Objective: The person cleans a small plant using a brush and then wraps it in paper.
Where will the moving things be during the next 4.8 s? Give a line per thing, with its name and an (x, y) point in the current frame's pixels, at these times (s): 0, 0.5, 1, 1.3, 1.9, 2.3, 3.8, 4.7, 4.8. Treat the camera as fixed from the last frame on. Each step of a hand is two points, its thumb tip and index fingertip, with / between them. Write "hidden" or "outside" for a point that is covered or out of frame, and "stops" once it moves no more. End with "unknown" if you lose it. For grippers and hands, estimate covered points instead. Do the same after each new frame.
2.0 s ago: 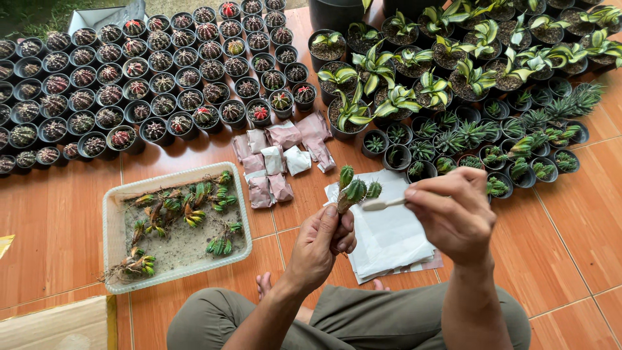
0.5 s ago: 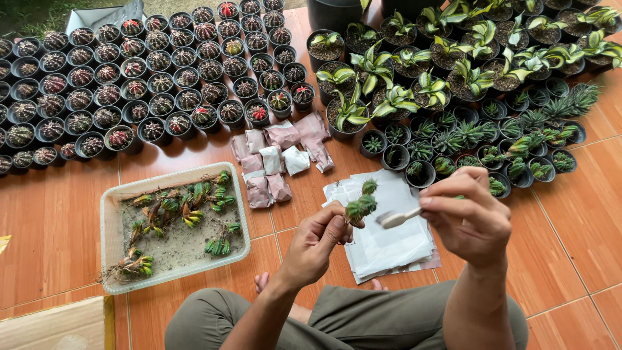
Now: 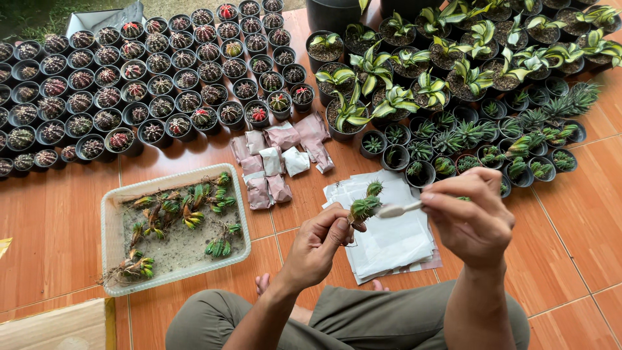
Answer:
small green succulent with bare roots: (363, 207) (364, 208) (362, 208) (352, 189) (357, 215) (353, 215) (344, 228) stops
small white brush: (403, 209) (413, 211) (397, 200) (412, 178) (377, 208) (387, 189) (388, 177) (396, 167) (389, 197)
left hand: (346, 221)/(363, 229) (345, 218)/(357, 224) (339, 217)/(343, 206) (335, 207)/(343, 198) (351, 218)/(354, 209) (355, 215)/(338, 198) (355, 225)/(351, 217) (349, 227)/(356, 223) (346, 223)/(353, 221)
right hand: (427, 206)/(426, 199) (436, 208)/(436, 203) (419, 198)/(419, 193) (427, 184)/(428, 174) (357, 220)/(352, 206) (352, 206)/(347, 197) (402, 178)/(399, 171) (408, 173)/(405, 167) (399, 195)/(395, 186)

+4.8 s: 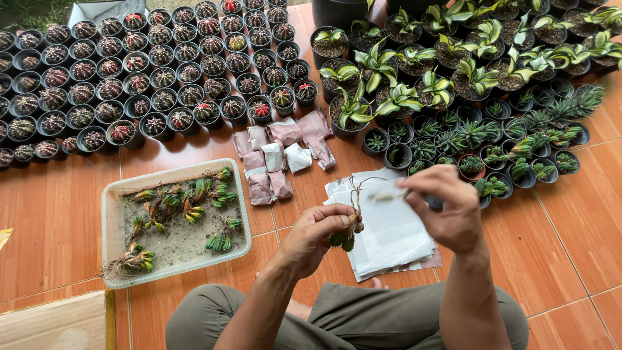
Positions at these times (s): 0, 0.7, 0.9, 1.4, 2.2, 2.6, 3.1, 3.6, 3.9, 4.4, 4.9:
small green succulent with bare roots: (348, 229) (345, 225) (344, 224) (343, 232) (337, 236) (337, 238) (340, 231) (331, 220) (325, 219) (321, 215) (318, 216)
small white brush: (394, 195) (393, 189) (376, 212) (407, 169) (390, 174) (401, 165) (420, 174) (399, 176) (370, 196) (377, 180) (368, 181)
left hand: (349, 221)/(357, 218) (344, 209)/(346, 205) (344, 208)/(349, 208) (343, 216)/(352, 220) (334, 218)/(347, 228) (336, 220)/(349, 232) (350, 219)/(350, 212) (354, 220)/(344, 210) (346, 208)/(336, 203) (331, 198)/(331, 202) (328, 195)/(325, 199)
right hand: (404, 194)/(400, 185) (406, 188)/(403, 180) (388, 206)/(387, 197) (420, 172)/(420, 164) (402, 178)/(402, 171) (416, 170)/(414, 164) (433, 177)/(432, 169) (415, 177)/(415, 169) (387, 188)/(387, 186) (393, 180)/(395, 176) (384, 183)/(386, 177)

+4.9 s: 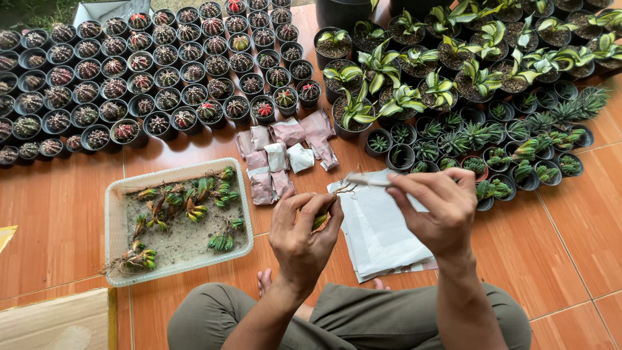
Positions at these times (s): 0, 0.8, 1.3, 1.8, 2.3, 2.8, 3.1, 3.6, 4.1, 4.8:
small green succulent with bare roots: (322, 216) (296, 190) (304, 196) (288, 198) (272, 193) (270, 196) (270, 194) (267, 192) (259, 192) (306, 229)
small white brush: (372, 182) (531, 184) (488, 283) stops
white and pink paper sheet: (387, 225) (387, 225) (387, 225) (387, 225) (388, 219) (381, 218) (382, 220) (389, 221) (391, 211) (321, 240)
left hand: (332, 195)/(330, 199) (309, 186)/(305, 174) (293, 188)/(293, 178) (283, 194)/(282, 184) (269, 187)/(264, 178) (265, 190)/(260, 181) (268, 187)/(262, 180) (261, 186)/(254, 180) (252, 185)/(247, 179) (308, 220)/(301, 213)
right hand: (389, 183)/(391, 178) (530, 205)/(535, 200) (503, 271)/(511, 263) (445, 223)/(449, 220) (405, 220)/(438, 206) (398, 220)/(412, 215) (410, 218)/(418, 212) (426, 208)/(422, 207) (422, 196)/(421, 192) (308, 208)/(305, 204)

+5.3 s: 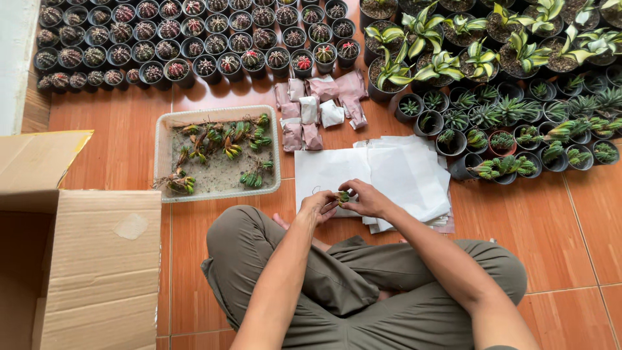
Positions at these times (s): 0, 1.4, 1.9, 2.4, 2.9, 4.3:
left hand: (336, 195)/(332, 195) (327, 203)/(337, 205) (330, 207)/(335, 206) (333, 210)/(336, 202) (332, 213)/(334, 201) (329, 205)/(326, 203)
right hand: (342, 206)/(339, 190) (359, 201)/(371, 202) (363, 197)/(364, 204) (368, 194)/(368, 202) (350, 217)/(340, 198) (368, 172)/(357, 166)

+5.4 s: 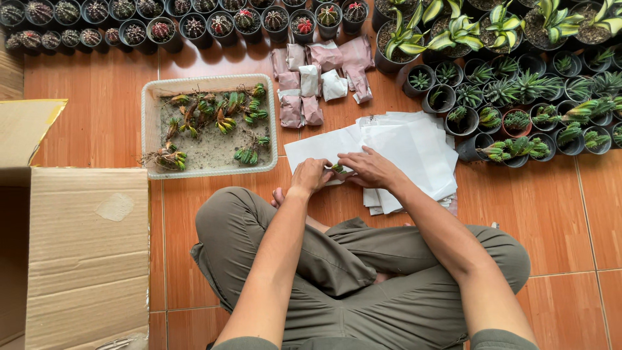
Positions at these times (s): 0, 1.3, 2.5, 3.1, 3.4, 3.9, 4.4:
white and pink paper sheet: (325, 153) (330, 158) (330, 158) (333, 158) stops
left hand: (330, 173)/(330, 167) (329, 173)/(330, 155) (333, 183)/(332, 176) (334, 179)/(332, 164) (335, 174)/(332, 160) (328, 171)/(324, 166) (322, 165)/(318, 161)
right hand: (347, 179)/(338, 162) (346, 161)/(344, 160) (344, 179)/(340, 166) (345, 173)/(342, 161) (344, 168)/(343, 158) (351, 169)/(361, 166) (358, 157)/(365, 162)

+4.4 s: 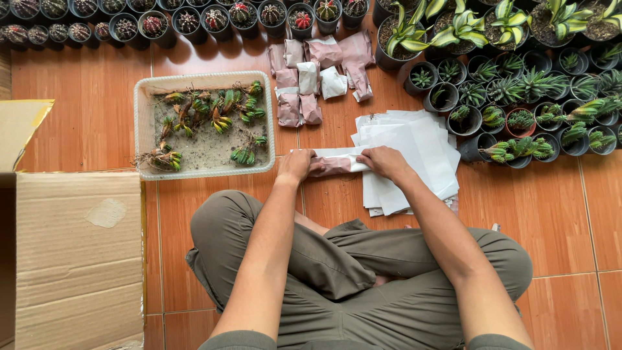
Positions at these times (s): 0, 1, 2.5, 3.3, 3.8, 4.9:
left hand: (321, 165)/(317, 160) (331, 163)/(327, 163) (340, 155)/(329, 146) (342, 144)/(333, 140) (344, 145)/(342, 151) (349, 159)/(342, 150)
right hand: (358, 156)/(365, 162) (343, 166)/(336, 155) (339, 146)/(343, 138) (325, 180)/(328, 173) (348, 147)/(332, 134) (347, 151)/(335, 136)

